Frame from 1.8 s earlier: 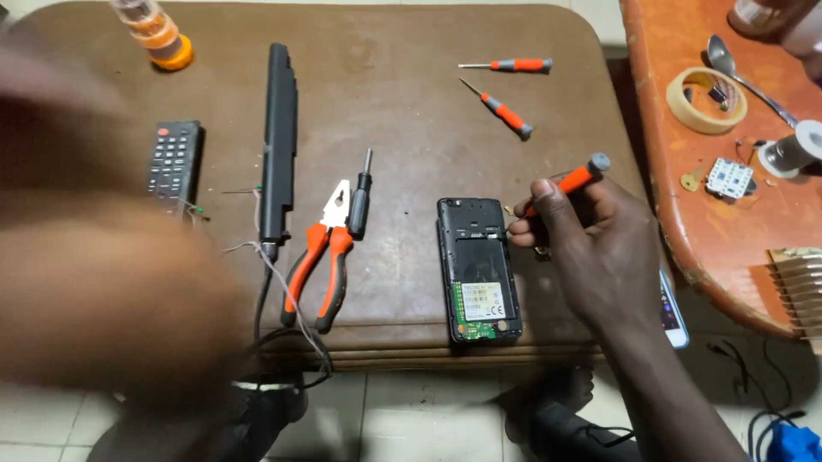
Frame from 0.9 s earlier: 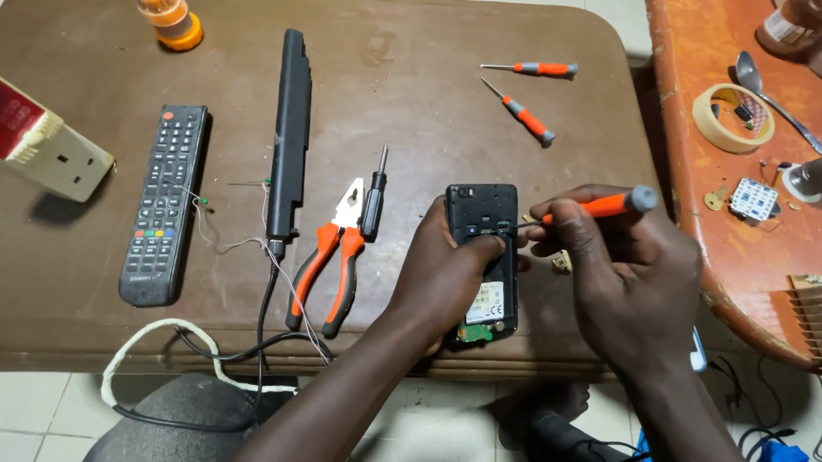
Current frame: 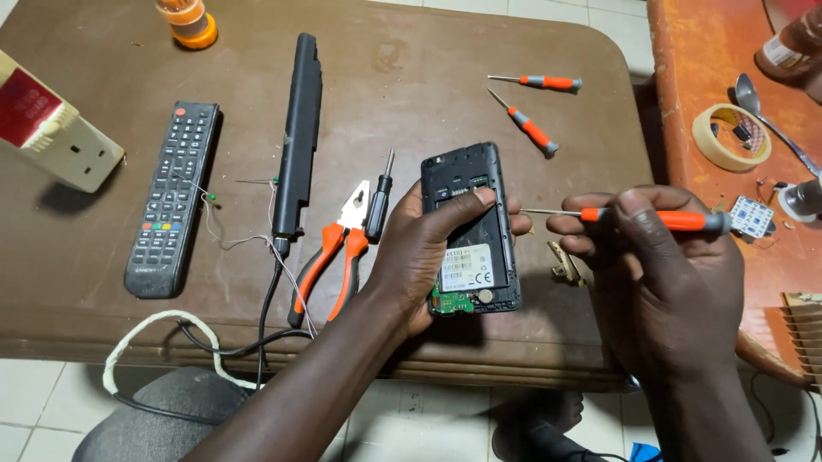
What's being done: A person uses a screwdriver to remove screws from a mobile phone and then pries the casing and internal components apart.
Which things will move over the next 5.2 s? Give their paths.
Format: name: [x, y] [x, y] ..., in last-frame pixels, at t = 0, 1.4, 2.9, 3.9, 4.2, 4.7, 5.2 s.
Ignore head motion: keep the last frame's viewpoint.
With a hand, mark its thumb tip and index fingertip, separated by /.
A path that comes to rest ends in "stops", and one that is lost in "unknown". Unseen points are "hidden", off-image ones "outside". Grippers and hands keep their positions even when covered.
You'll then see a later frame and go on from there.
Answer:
orange and grey screwdriver: [629, 219] [662, 224] [652, 215] [620, 214] [609, 214] [666, 205] [676, 206]
black opened smartphone: [471, 231] [496, 244] [499, 253] [512, 261] [502, 250] [499, 258] [504, 261]
black plastic inner phone cover: [461, 171] [499, 178] [506, 191] [526, 212] [511, 193] [509, 198] [516, 203]
green phone circuit board: [450, 303] [469, 322] [466, 330] [463, 337] [458, 327] [460, 330] [463, 333]
left hand: [492, 195]/[483, 182] [530, 217]/[517, 178] [530, 227]/[516, 198] [543, 255]/[536, 211] [533, 234]/[523, 197] [532, 235]/[517, 203] [538, 244]/[527, 208]
right hand: [625, 202]/[623, 205] [598, 214]/[597, 213] [594, 214]/[585, 220] [580, 229]/[566, 249] [574, 228]/[560, 243] [613, 197]/[601, 211] [615, 195]/[607, 197]

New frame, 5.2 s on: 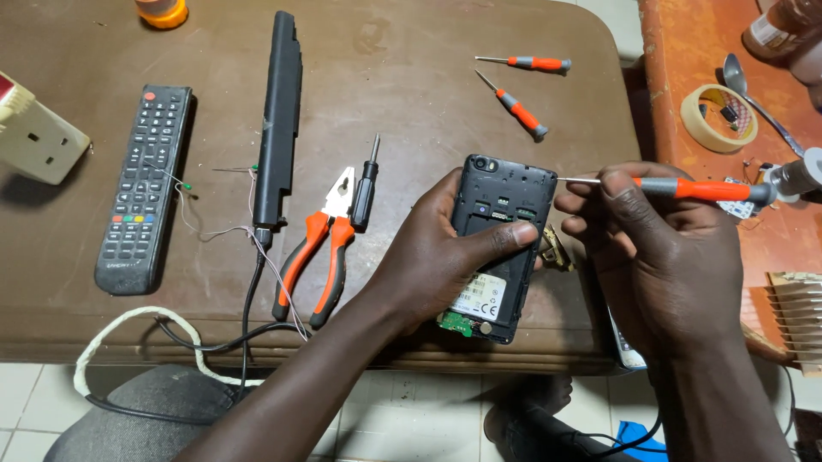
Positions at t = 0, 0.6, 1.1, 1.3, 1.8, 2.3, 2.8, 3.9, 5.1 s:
orange and grey screwdriver: [670, 187] [666, 189] [665, 188] [667, 187] [675, 185] [685, 186] [693, 195] [698, 192] [673, 190]
black opened smartphone: [497, 248] [507, 246] [512, 246] [512, 246] [515, 245] [518, 238] [521, 238] [526, 246] [528, 264]
black plastic inner phone cover: [509, 187] [517, 195] [523, 199] [524, 197] [527, 202] [527, 209] [528, 219] [536, 232] [541, 239]
left hand: [532, 229]/[520, 192] [539, 236]/[532, 194] [543, 241]/[533, 193] [539, 237]/[532, 193] [540, 243]/[532, 202] [537, 245]/[526, 217] [532, 253]/[514, 239] [540, 264]/[518, 238] [541, 278]/[531, 239]
right hand: [609, 177]/[600, 179] [613, 183]/[605, 188] [619, 184]/[618, 191] [621, 183]/[619, 188] [629, 183]/[615, 192] [636, 186]/[627, 197] [618, 208]/[619, 209] [616, 206]/[617, 214] [587, 207]/[590, 211]

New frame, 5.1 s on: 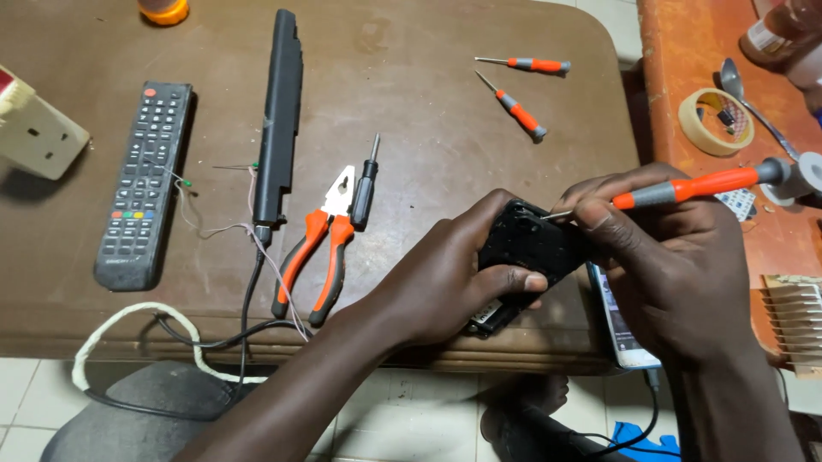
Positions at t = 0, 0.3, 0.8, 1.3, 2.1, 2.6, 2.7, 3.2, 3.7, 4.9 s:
orange and grey screwdriver: [670, 193] [651, 188] [656, 184] [660, 184] [558, 256] [547, 244] [512, 233] [497, 245] [477, 262] [472, 275]
black opened smartphone: [527, 264] [516, 263] [499, 259] [503, 262] [442, 201] [421, 188] [416, 186] [405, 174] [405, 173] [418, 181]
black plastic inner phone cover: [539, 240] [528, 234] [511, 217] [515, 221] [419, 154] [391, 142] [385, 140] [372, 129] [373, 125] [391, 138]
green phone circuit board: hidden hidden [456, 327] [459, 331] [454, 253] [433, 236] [428, 232] [417, 220] [414, 225] [424, 230]
left hand: [539, 278]/[530, 239] [532, 272]/[523, 236] [517, 249]/[521, 219] [521, 253]/[523, 215] [351, 138]/[430, 122] [321, 134]/[413, 130] [316, 134]/[408, 128] [298, 126]/[393, 116] [299, 119]/[400, 116] [326, 124]/[416, 131]
right hand: [585, 209]/[588, 212] [572, 199]/[565, 208] [574, 187]/[559, 196] [580, 184]/[569, 193] [483, 241]/[499, 232] [492, 233]/[535, 220] [522, 228]/[519, 223] [467, 244]/[485, 235] [446, 252]/[446, 237] [442, 253]/[434, 236]

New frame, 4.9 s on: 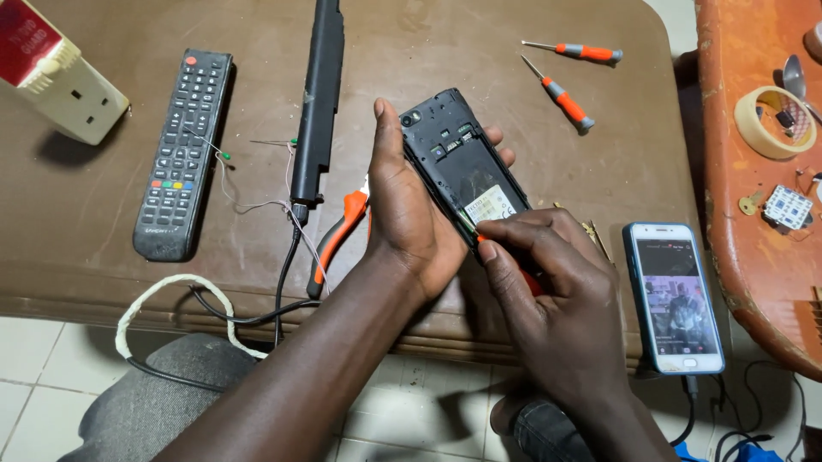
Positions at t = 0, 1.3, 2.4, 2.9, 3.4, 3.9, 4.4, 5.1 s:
orange and grey screwdriver: [520, 272] [503, 254] [485, 248] [496, 256] [493, 240] [512, 247] [505, 239] [559, 233]
black opened smartphone: [464, 171] [480, 177] [474, 175] [474, 174] [477, 177] [480, 177] [473, 176] [491, 200]
black plastic inner phone cover: [439, 123] [447, 150] [438, 147] [437, 147] [444, 148] [451, 150] [446, 149] [476, 166]
green phone circuit board: [466, 222] [541, 205] [534, 216] [528, 209] [528, 213] hidden hidden hidden
left hand: [373, 105]/[465, 118] [410, 131]/[438, 124] [368, 117]/[447, 119] [371, 111]/[435, 122] [378, 102]/[444, 126] [387, 99]/[449, 127] [384, 97]/[443, 125] [417, 111]/[484, 141]
right hand: [490, 247]/[480, 229] [490, 244]/[488, 228] [482, 249]/[468, 233] [485, 250]/[488, 229] [496, 239]/[485, 229] [503, 242]/[501, 220] [507, 241]/[502, 225] [504, 239]/[515, 214]

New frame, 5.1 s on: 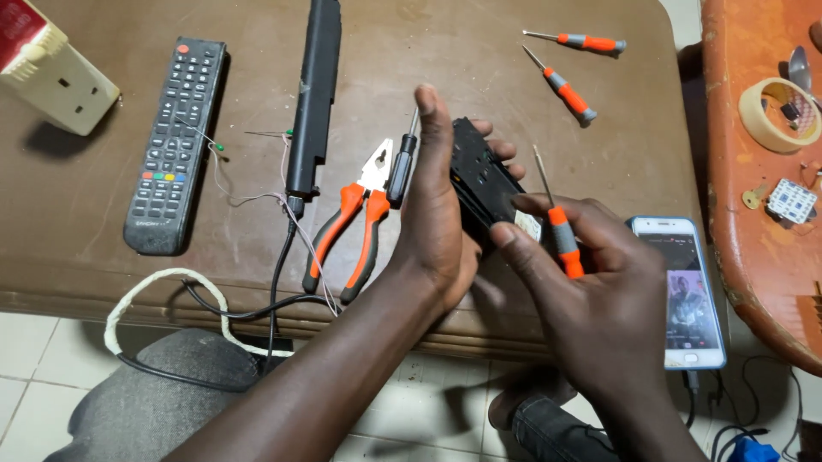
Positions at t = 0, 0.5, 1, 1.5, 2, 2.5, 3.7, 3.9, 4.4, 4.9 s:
orange and grey screwdriver: [560, 226] [557, 233] [559, 229] [584, 219] [607, 202] [609, 185] [634, 181] [631, 185] [603, 194] [623, 193]
black opened smartphone: [491, 191] [500, 203] [500, 215] [501, 221] [496, 217] [504, 224] [504, 230] [502, 228] [498, 221] [496, 171]
black plastic inner phone cover: [475, 157] [499, 168] [507, 164] [549, 148] [581, 164] [564, 167] stops
green phone circuit board: hidden hidden hidden [485, 171] [485, 165] [496, 173] [543, 181] [539, 178] [487, 166] [455, 142]
left hand: [414, 98]/[483, 131] [445, 106]/[517, 151] [434, 107]/[516, 176] [425, 112]/[520, 143] [416, 98]/[504, 140] [426, 104]/[521, 139] [436, 105]/[536, 147] [435, 101]/[532, 143] [422, 97]/[512, 147] [399, 109]/[453, 96]
right hand: [504, 232]/[515, 206] [504, 234]/[508, 223] [510, 233]/[513, 220] [531, 218]/[539, 210] [579, 210]/[582, 206] [565, 178]/[549, 189] [592, 196]/[594, 204] [582, 198]/[582, 200] [560, 199]/[549, 178] [589, 197]/[570, 185]

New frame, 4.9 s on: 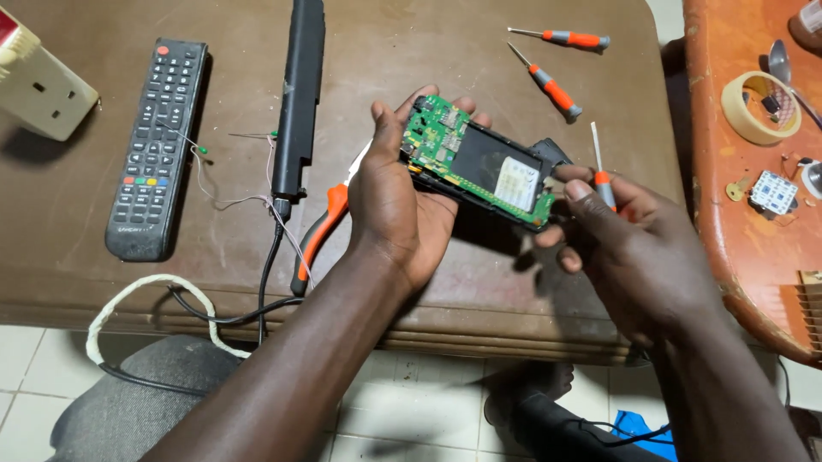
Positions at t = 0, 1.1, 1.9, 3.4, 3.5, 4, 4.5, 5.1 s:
orange and grey screwdriver: [602, 184] [621, 198] [587, 214] [659, 182] [662, 179] [649, 182] [658, 174] [648, 179]
black opened smartphone: [478, 164] [516, 153] [522, 167] [508, 148] [512, 150] [526, 159] [529, 161] [526, 166]
green phone circuit board: [437, 136] [466, 135] [478, 146] [451, 132] [456, 132] [470, 141] [477, 155] [471, 160]
left hand: [379, 104]/[434, 90] [501, 165]/[484, 111] [504, 177]/[501, 127] [495, 156]/[472, 124] [500, 157]/[477, 125] [516, 163]/[494, 128] [494, 109]/[499, 124] [458, 106]/[485, 131]
right hand: [569, 188]/[552, 177] [575, 217]/[581, 210] [578, 234]/[567, 218] [609, 178]/[608, 175] [614, 172]/[613, 164] [604, 186]/[618, 175] [611, 186]/[620, 177] [606, 189]/[612, 180]

